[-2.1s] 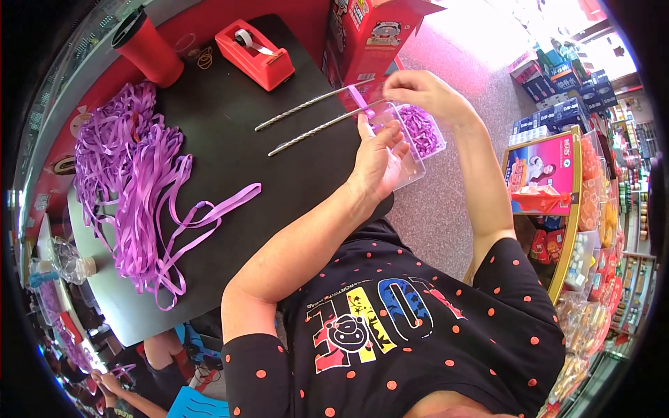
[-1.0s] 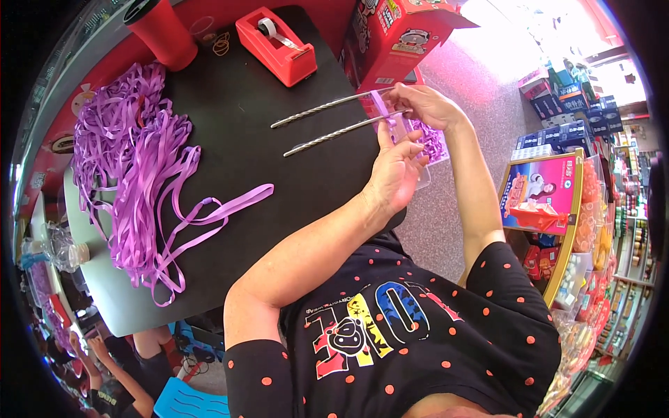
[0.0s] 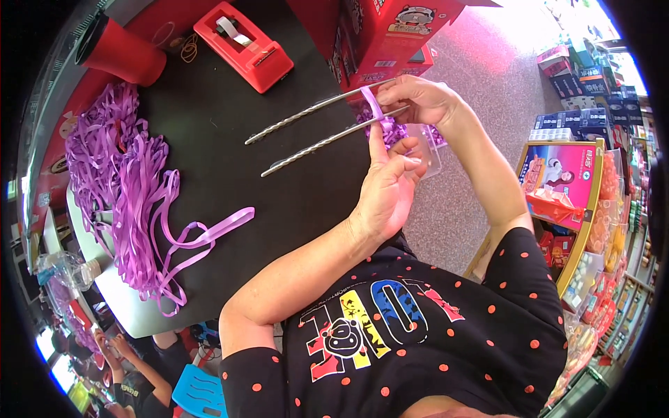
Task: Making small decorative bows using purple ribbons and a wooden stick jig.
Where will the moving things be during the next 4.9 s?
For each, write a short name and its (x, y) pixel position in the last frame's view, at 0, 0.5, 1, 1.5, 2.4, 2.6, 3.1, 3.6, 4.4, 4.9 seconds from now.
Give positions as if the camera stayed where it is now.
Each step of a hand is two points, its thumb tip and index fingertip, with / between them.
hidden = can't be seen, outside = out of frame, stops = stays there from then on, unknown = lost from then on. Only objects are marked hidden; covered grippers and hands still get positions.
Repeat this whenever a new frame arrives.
purple ribbon: (372, 104) (380, 103) (383, 98) (384, 100) (383, 114) (379, 109) (377, 103) (371, 98) (399, 204) hidden
left hand: (414, 161)/(382, 117) (419, 155)/(390, 109) (421, 151)/(394, 105) (421, 155)/(396, 113) (421, 155)/(398, 115) (418, 151)/(396, 112) (415, 143)/(393, 112) (311, 268)/(311, 240) (280, 268)/(288, 252) (188, 256)/(179, 251)
right hand: (381, 95)/(376, 100) (394, 91)/(389, 98) (396, 90)/(393, 96) (374, 101)/(365, 101) (389, 109)/(380, 109) (392, 107)/(380, 107) (375, 77)/(369, 61) (363, 94)/(361, 96) (407, 196)/(402, 198) (439, 143)/(435, 133)

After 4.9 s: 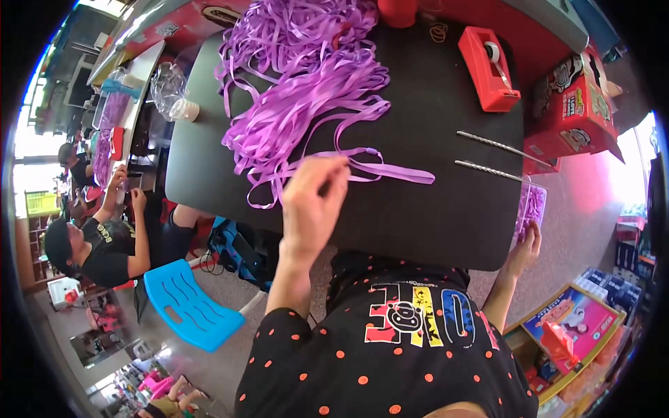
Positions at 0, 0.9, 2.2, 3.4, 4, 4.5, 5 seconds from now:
purple ribbon: (382, 170) (519, 225) (575, 256) (512, 158) (510, 157) (503, 160) (490, 170)
left hand: (345, 172)/(343, 162) (514, 232)/(517, 225) (601, 204)/(597, 208) (527, 136)/(534, 131) (519, 153)/(517, 149) stops
right hand: (531, 227)/(531, 218) (532, 216)/(507, 197) (575, 253)/(567, 241) (522, 168)/(513, 164) (519, 167)/(519, 153) (498, 178)/(498, 169) (476, 196)/(476, 190)

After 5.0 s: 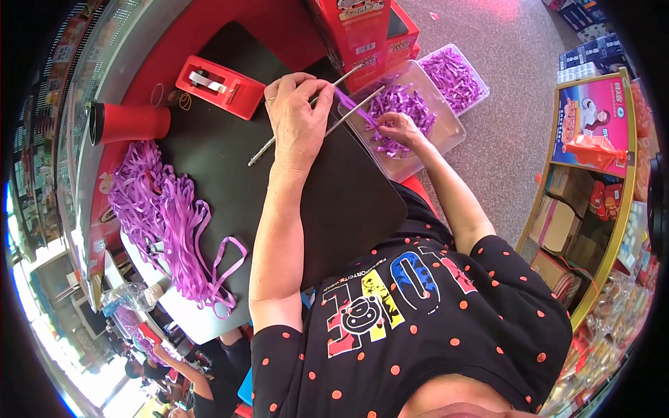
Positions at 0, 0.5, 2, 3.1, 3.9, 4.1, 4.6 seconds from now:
purple ribbon: (355, 108) (356, 111) (413, 155) (372, 91) (380, 124) (360, 112) (356, 88)
left hand: (330, 89)/(325, 87) (329, 89)/(323, 87) (333, 76)/(332, 77) (331, 93)/(333, 83) (333, 89)/(335, 80) (333, 90)/(334, 81) (325, 88)/(297, 61)
right hand: (379, 132)/(376, 125) (382, 133)/(382, 130) (491, 245)/(491, 223) (317, 43)/(309, 43) (463, 166)/(441, 135) (465, 115)/(413, 76) (335, 36)/(320, 39)

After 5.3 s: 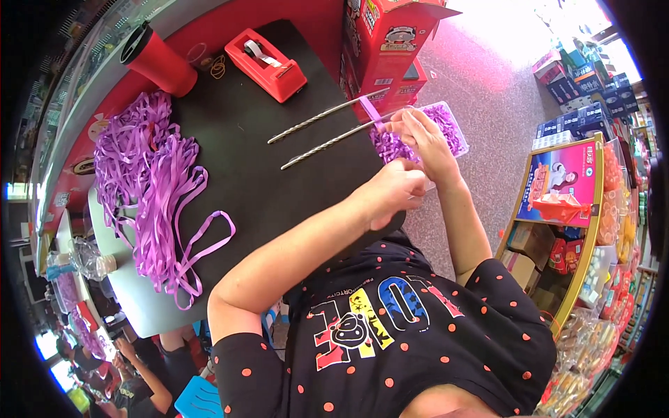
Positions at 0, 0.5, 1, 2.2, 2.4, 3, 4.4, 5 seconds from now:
piece of clear tape: hidden hidden hidden (274, 52) (272, 50) (278, 52) (405, 134) (414, 140)
left hand: (419, 183)/(426, 178) (373, 123)/(396, 120) (375, 121)/(403, 117) (366, 120)/(395, 115) (368, 120)/(393, 119) (369, 118)/(391, 121) (407, 137)/(387, 116) (408, 140)/(384, 120)
right hand: (408, 112)/(395, 118) (400, 101)/(390, 109) (399, 100)/(393, 109) (279, 43)/(283, 48) (276, 49)/(286, 57) (281, 46)/(290, 52) (412, 136)/(409, 132) (421, 138)/(419, 137)

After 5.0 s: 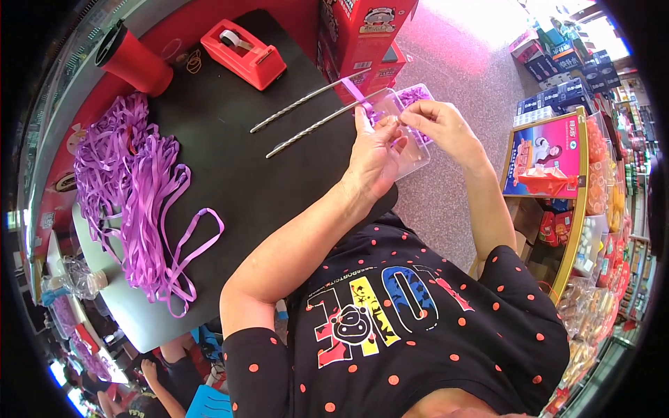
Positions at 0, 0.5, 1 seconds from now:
piece of clear tape: (399, 119) (351, 85) (352, 91)
right hand: (407, 116)/(404, 116) (358, 82)/(360, 81) (354, 89)/(359, 86)

